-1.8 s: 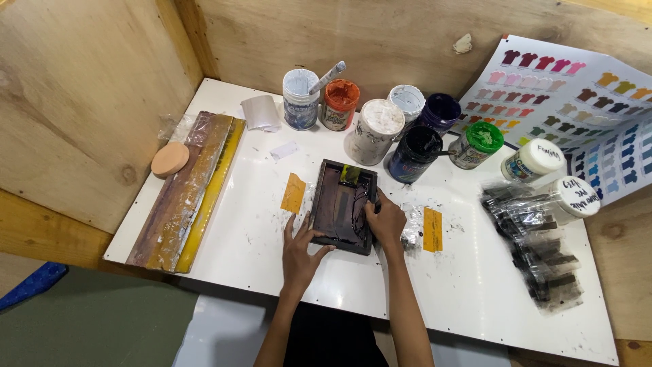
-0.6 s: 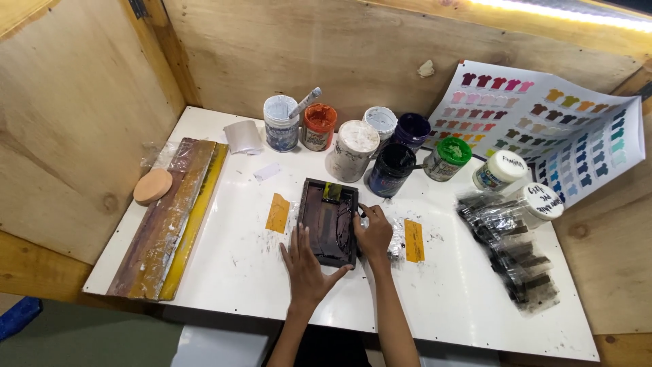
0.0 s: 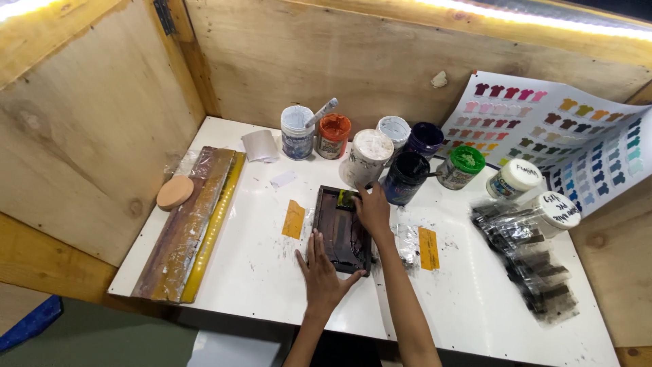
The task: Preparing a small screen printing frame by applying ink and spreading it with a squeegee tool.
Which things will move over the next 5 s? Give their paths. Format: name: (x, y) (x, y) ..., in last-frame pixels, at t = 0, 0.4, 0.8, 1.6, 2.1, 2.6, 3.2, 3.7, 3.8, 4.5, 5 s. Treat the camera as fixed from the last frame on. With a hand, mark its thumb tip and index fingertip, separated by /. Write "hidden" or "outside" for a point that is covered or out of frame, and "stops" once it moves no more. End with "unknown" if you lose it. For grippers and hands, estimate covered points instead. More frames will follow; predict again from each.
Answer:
small yellow-green squeegee: (347, 199) (347, 198) (348, 202) (359, 202) (348, 207) (354, 200) (346, 204) (342, 222) (342, 227) (338, 244) (338, 249)
left hand: (366, 271)/(320, 235) (366, 270)/(319, 234) (366, 270)/(319, 235) (366, 270)/(320, 235) (366, 271)/(321, 235) (367, 272)/(321, 235) (367, 271)/(322, 234) (366, 269)/(322, 234) (366, 270)/(322, 234) (353, 273)/(326, 236) (349, 271)/(325, 236)
right hand: (355, 196)/(357, 183) (352, 201)/(355, 189) (348, 204)/(357, 189) (358, 202)/(360, 199) (355, 208)/(354, 202) (353, 202)/(351, 197) (360, 214)/(350, 201) (356, 231)/(346, 217) (355, 235)/(345, 220) (355, 254)/(343, 242) (352, 255)/(342, 247)

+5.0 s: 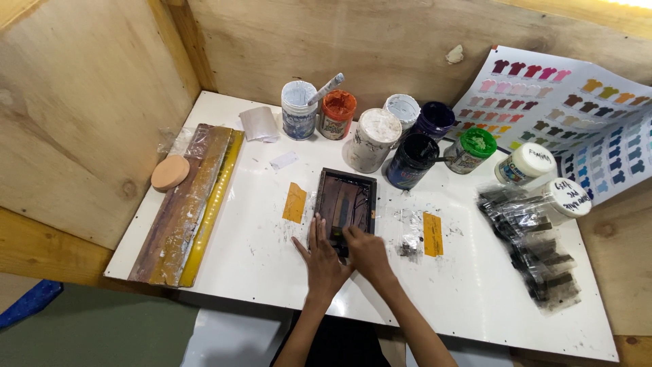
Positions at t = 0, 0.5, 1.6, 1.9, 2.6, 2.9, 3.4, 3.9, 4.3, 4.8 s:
small yellow-green squeegee: (338, 233) (359, 183) (340, 221) (340, 228) (344, 232) (345, 224) (345, 233) stops
left hand: (350, 256)/(326, 221) (368, 255)/(323, 219) (364, 257)/(323, 219) (357, 257)/(326, 220) (365, 255)/(322, 219) stops
right hand: (353, 240)/(342, 231) (361, 188)/(363, 187) (357, 231)/(346, 219) (358, 237)/(345, 227) (364, 241)/(348, 228) (360, 226)/(355, 215) (352, 236)/(344, 224) (346, 239)/(344, 225) (346, 240)/(354, 230) (347, 234)/(353, 223)

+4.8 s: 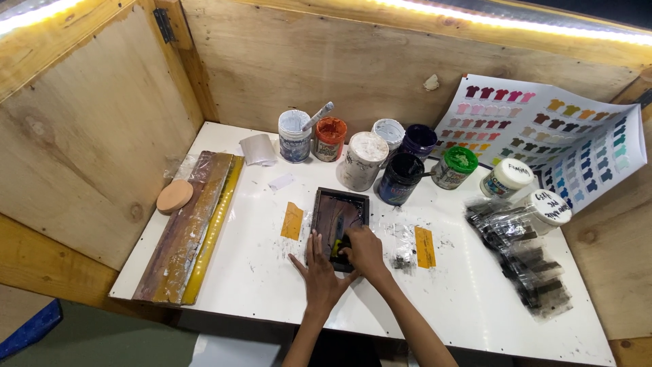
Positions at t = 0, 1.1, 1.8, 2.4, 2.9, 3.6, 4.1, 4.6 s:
small yellow-green squeegee: (338, 247) (339, 221) (340, 210) (342, 198) (340, 201) (337, 224) (336, 241) (335, 249)
left hand: (362, 269)/(318, 235) (363, 269)/(317, 236) (363, 269)/(318, 235) (363, 270)/(318, 235) (364, 270)/(318, 236) (362, 269)/(318, 235) (353, 272)/(322, 236) (346, 272)/(322, 236)
right hand: (343, 251)/(349, 240) (343, 225)/(348, 211) (343, 212)/(350, 200) (342, 204)/(351, 192) (344, 204)/(347, 202) (352, 231)/(342, 221) (347, 244)/(339, 239) (348, 255)/(338, 249)

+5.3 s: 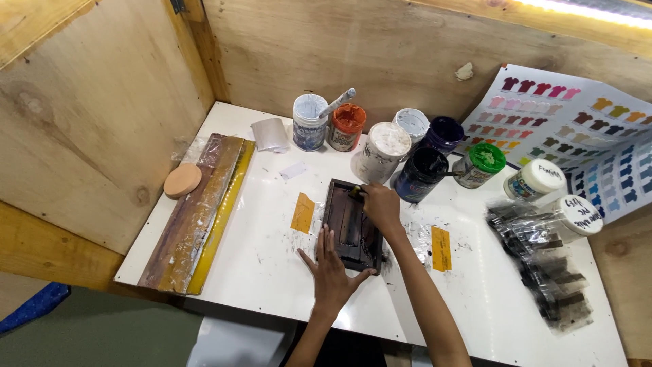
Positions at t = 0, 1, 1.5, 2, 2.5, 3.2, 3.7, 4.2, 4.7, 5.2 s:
small yellow-green squeegee: (358, 192) (347, 233) (345, 249) (359, 199) (361, 191) stops
left hand: (375, 269)/(330, 230) (373, 269)/(331, 231) (352, 269)/(334, 234) (376, 272)/(330, 233) (372, 269)/(331, 232) (306, 204)/(305, 197) (312, 222)/(310, 212) (311, 221)/(313, 210) (307, 221)/(308, 205) (311, 221)/(314, 218)
right hand: (366, 192)/(364, 194) (365, 242)/(351, 229) (358, 253)/(348, 247) (369, 200)/(364, 190) (373, 192)/(376, 176) (375, 206)/(382, 199) (371, 223)/(384, 209) (373, 223)/(383, 212) (378, 219)/(383, 207) (379, 218)/(385, 205)

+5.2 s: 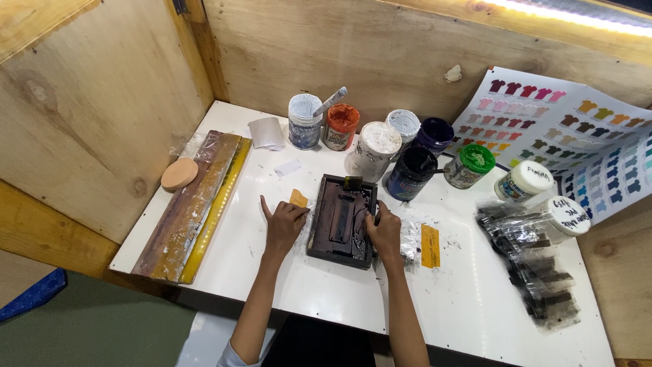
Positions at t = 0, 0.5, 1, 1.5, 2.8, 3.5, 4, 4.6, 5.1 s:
small black screen printing frame: (342, 221) (343, 221) (343, 221) (343, 220) (394, 237) (425, 250) (393, 241) (362, 227) (362, 227)
left hand: (305, 215)/(308, 212) (303, 214)/(304, 202) (302, 215)/(303, 200) (303, 216)/(302, 199) (307, 214)/(300, 194) (303, 218)/(293, 195) (291, 220)/(288, 196) (289, 217)/(285, 194) (289, 212)/(275, 190)
right hand: (371, 213)/(378, 201) (372, 214)/(378, 201) (371, 213)/(377, 200) (369, 216)/(375, 205) (423, 233)/(426, 223) (453, 245)/(458, 235) (419, 233)/(423, 222) (389, 219)/(395, 210) (389, 219)/(395, 209)

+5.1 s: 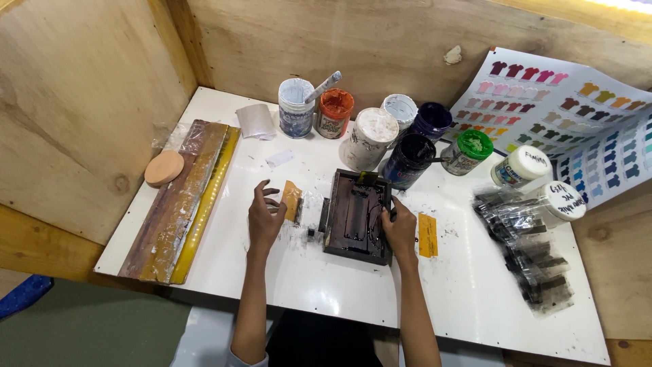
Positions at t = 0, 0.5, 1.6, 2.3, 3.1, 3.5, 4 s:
small yellow-green squeegee: (368, 178) (368, 178) (367, 181) (369, 181) (360, 204) (355, 222) (354, 235)
left hand: (282, 205)/(267, 182) (293, 202)/(278, 178) (373, 255)/(337, 214) (373, 256)/(334, 214) (373, 257)/(335, 214) (367, 258)/(334, 215) (367, 258)/(333, 215)
right hand: (385, 208)/(391, 198) (381, 205)/(395, 197) (374, 179)/(375, 174) (374, 186)/(371, 183) (370, 210)/(364, 204) (369, 229)/(361, 221) (370, 244)/(359, 233)

